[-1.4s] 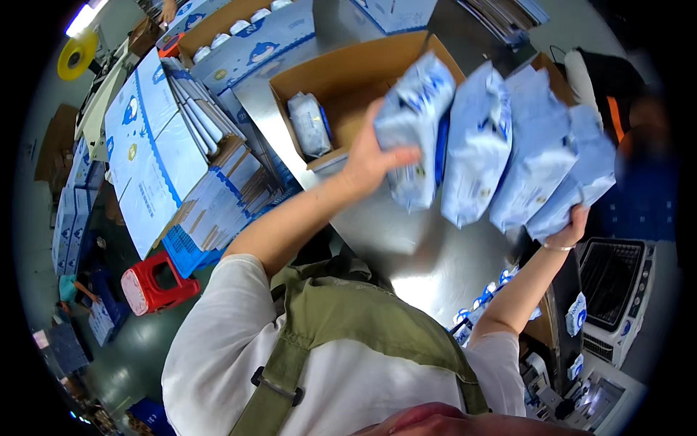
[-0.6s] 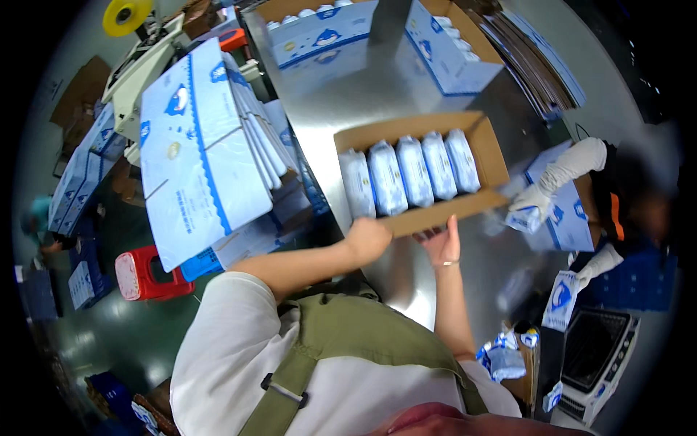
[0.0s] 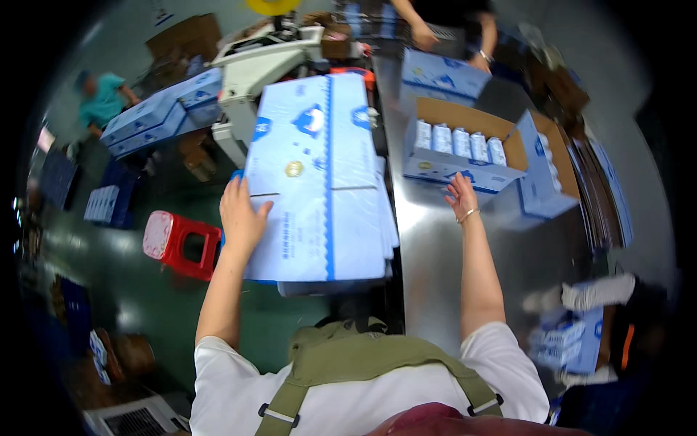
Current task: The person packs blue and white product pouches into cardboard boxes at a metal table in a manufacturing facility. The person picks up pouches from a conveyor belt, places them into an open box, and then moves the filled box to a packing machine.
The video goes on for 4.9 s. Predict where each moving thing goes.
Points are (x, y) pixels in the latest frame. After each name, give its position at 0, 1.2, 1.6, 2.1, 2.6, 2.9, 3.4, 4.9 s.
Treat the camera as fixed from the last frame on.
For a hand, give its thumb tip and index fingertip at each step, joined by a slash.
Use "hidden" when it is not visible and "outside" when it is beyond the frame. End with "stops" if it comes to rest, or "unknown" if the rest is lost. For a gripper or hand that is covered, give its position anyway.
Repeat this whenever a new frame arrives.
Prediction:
blue printed cardboard box: (314, 177) (487, 345) (475, 359) (462, 349) (497, 340) (480, 358) (485, 296) (492, 313)
left hand: (261, 203)/(244, 179) (495, 284)/(533, 242) (467, 343)/(492, 316) (437, 300)/(436, 299) (483, 382)/(500, 381) (484, 327)/(512, 319) (472, 256)/(472, 247) (477, 260)/(476, 252)
right hand: (456, 174)/(454, 173) (458, 397)/(455, 390) (483, 405)/(483, 398) (450, 420)/(483, 411) (491, 392)/(496, 392) (475, 394)/(485, 395) (471, 348)/(466, 352) (434, 386)/(443, 374)

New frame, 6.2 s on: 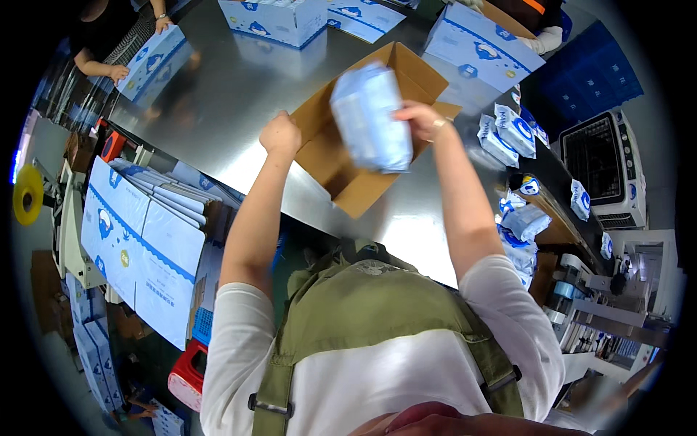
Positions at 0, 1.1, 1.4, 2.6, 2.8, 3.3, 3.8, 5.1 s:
blue printed cardboard box: (368, 131) (286, 112) stops
blue and white pouch: (370, 118) (270, 154) stops
blue and white pouch: (495, 142) (454, 160) (394, 196) (378, 192) (377, 193) (386, 188) (313, 90) (148, 127)
blue and white pouch: (515, 130) (463, 140) (421, 183) (395, 188) (395, 188) (409, 179) (362, 60) (164, 122)
blue and white pouch: (579, 198) (579, 198) (579, 198) (579, 198) (498, 137) (452, 155) (403, 34) (181, 118)
blue and white pouch: (607, 245) (607, 245) (607, 245) (512, 149) (503, 137) (464, 152) (441, 8) (199, 113)
left hand: (291, 121)/(286, 123) (418, 219)/(416, 227) (388, 211)/(378, 212) (384, 205)/(367, 193) (383, 205)/(369, 194) (393, 197)/(382, 188) (310, 102)/(289, 91) (156, 295)/(149, 319)
right hand: (393, 119)/(379, 112) (454, 168)/(469, 137) (412, 192)/(418, 175) (476, 190)/(485, 162) (463, 176)/(478, 141) (454, 164)/(452, 152) (463, 45)/(459, 28) (224, 113)/(227, 116)

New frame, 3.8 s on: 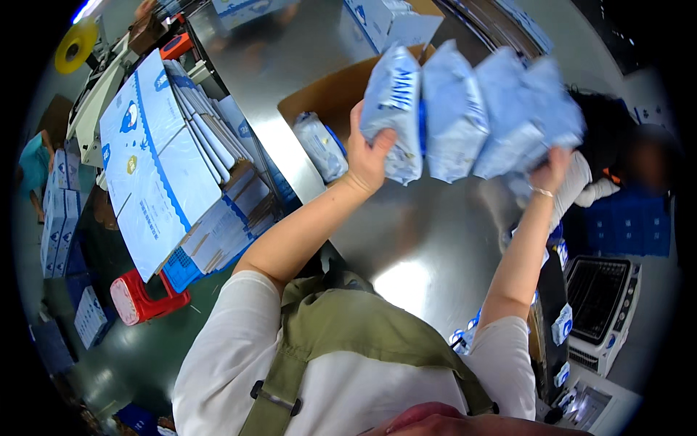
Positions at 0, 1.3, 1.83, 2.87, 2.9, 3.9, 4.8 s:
blue and white pouch: (393, 111) (217, 51) hidden hidden hidden hidden hidden
blue and white pouch: (453, 111) (235, 55) hidden hidden hidden hidden hidden
blue and white pouch: (506, 114) (253, 60) hidden hidden hidden hidden hidden
blue and white pouch: (550, 109) (272, 66) hidden hidden hidden hidden hidden
blue printed cardboard box: (153, 163) (154, 166) (252, 66) (420, 205) (420, 205) (423, 220) (386, 150)
left hand: (391, 130)/(374, 103) (143, 215)/(125, 232) (292, 266)/(268, 218) (370, 168)/(351, 115) (365, 164)/(341, 114) (353, 167)/(359, 141) (318, 129)/(311, 121)
right hand: (546, 148)/(551, 131) (296, 80)/(297, 83) (469, 71)/(434, 52) (461, 245)/(485, 217) (441, 257)/(468, 227) (431, 258)/(432, 245) (406, 259)/(423, 248)

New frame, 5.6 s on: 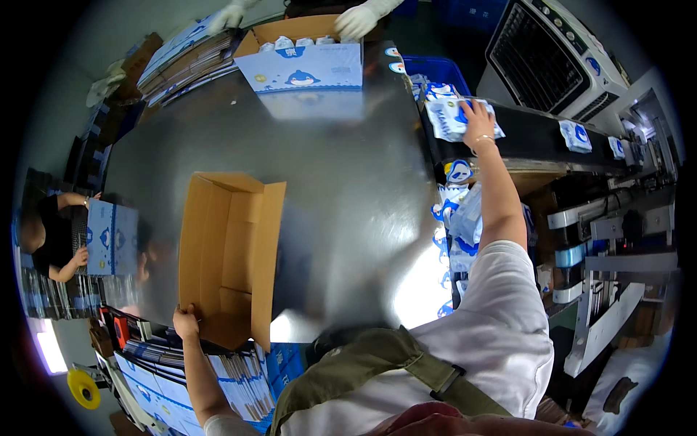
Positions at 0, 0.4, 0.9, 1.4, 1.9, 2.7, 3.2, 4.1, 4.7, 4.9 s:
blue printed cardboard box: (229, 259) (231, 245) (252, 239) (219, 269) stops
blue and white pouch: (462, 119) (291, 211) (237, 310) (211, 316) stops
blue and white pouch: (575, 135) (575, 135) (575, 135) (575, 135) (575, 135) (575, 135) (305, 330) (325, 312) stops
blue and white pouch: (616, 147) (616, 147) (616, 147) (616, 147) (616, 147) (369, 125) (298, 325) (294, 314) (328, 268) (325, 266)
blue and white pouch: hidden hidden hidden hidden hidden (594, 143) (594, 143) (594, 143) (497, 119) (466, 108)
left hand: (190, 306)/(184, 304) (192, 295)/(185, 295) (197, 296)/(194, 295) (214, 276)/(196, 265) (324, 299)/(309, 262) (325, 300)/(313, 264) (321, 321)/(316, 317) (342, 294)/(325, 258) stops
right hand: (471, 129)/(462, 103) (294, 219)/(307, 161) (257, 313)/(244, 296) (358, 292)/(361, 267) (476, 180)/(480, 159) (386, 142)/(373, 122) (346, 322)/(324, 297) (385, 254)/(395, 226) (522, 139)/(518, 109) (482, 114)/(472, 92)

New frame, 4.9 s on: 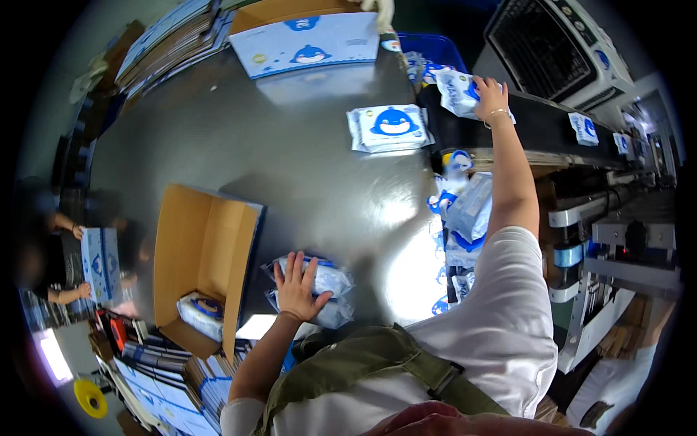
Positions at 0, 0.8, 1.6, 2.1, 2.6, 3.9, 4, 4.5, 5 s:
blue printed cardboard box: (206, 270) (206, 270) (206, 270) (207, 257) (206, 309) (93, 315) stops
blue and white pouch: (203, 315) (203, 315) (203, 315) (203, 312) (181, 295) hidden hidden hidden hidden
blue and white pouch: (321, 311) (321, 311) (247, 318) (200, 292) (181, 329) hidden hidden hidden hidden
blue and white pouch: (313, 276) (286, 313) (219, 365) (178, 313) (159, 408) hidden hidden hidden hidden
blue and white pouch: (389, 128) (338, 240) (278, 284) (204, 247) (205, 345) hidden hidden hidden hidden
blue and white pouch: (468, 95) (336, 217) (244, 286) (185, 254) (203, 377) hidden hidden hidden hidden
blue printed cardboard box: hidden (172, 406) (172, 406) (172, 406) (172, 406) (154, 342) (185, 320) (221, 300) (245, 272)
left hand: (332, 293)/(314, 260) (332, 305)/(317, 276) (269, 350)/(217, 316) (238, 302)/(206, 296) (193, 346)/(175, 333) (241, 375)/(226, 362) (196, 362)/(163, 351) (204, 300)/(166, 274) (285, 308)/(277, 292)
right hand: (483, 101)/(474, 76) (370, 214)/(360, 170) (428, 164)/(405, 133) (206, 170)/(206, 142) (297, 289)/(293, 273) (183, 256)/(192, 251) (248, 293)/(257, 287) (218, 258)/(211, 240) (334, 313)/(322, 275)

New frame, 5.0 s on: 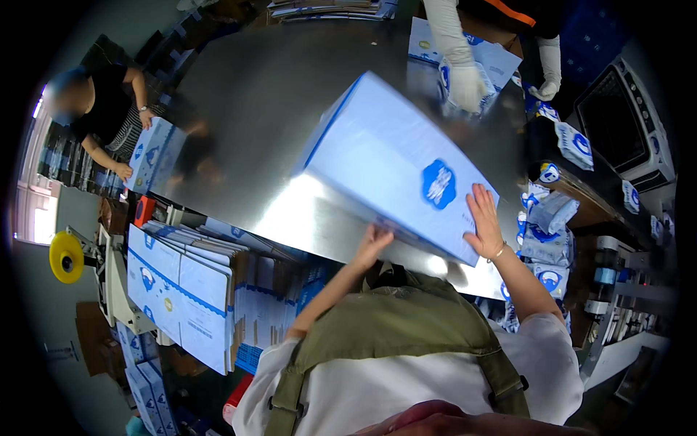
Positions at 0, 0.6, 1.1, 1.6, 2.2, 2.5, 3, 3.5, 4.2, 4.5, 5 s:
blue printed cardboard box: (397, 169) (402, 181) (369, 175) (359, 162) (347, 169) (341, 175) (350, 174) (372, 172) (315, 156) stops
blue and white pouch: hidden hidden (627, 205) (627, 205) (627, 205) (587, 137) (553, 104) (323, 221) (272, 203) stops
blue and white pouch: hidden hidden hidden hidden hidden hidden (628, 180) (628, 180) (628, 180) (628, 180) (582, 133)
left hand: (383, 235)/(371, 223) (384, 225)/(385, 205) (301, 202)/(284, 191) (291, 191)/(284, 194) (278, 194)/(271, 195) (277, 197)/(271, 196) (282, 192)/(275, 195) (288, 186)/(286, 190) (391, 188)/(390, 170) (392, 242)/(378, 200) (389, 248)/(375, 205)
right hand: (462, 232)/(469, 194) (435, 203)/(448, 182) (416, 215)/(443, 183) (388, 200)/(388, 182) (467, 171)/(470, 145) (574, 157)/(579, 130) (523, 142)/(536, 120) (334, 217)/(333, 205) (450, 239)/(468, 223) (487, 225)/(500, 206) (579, 157)/(578, 135)

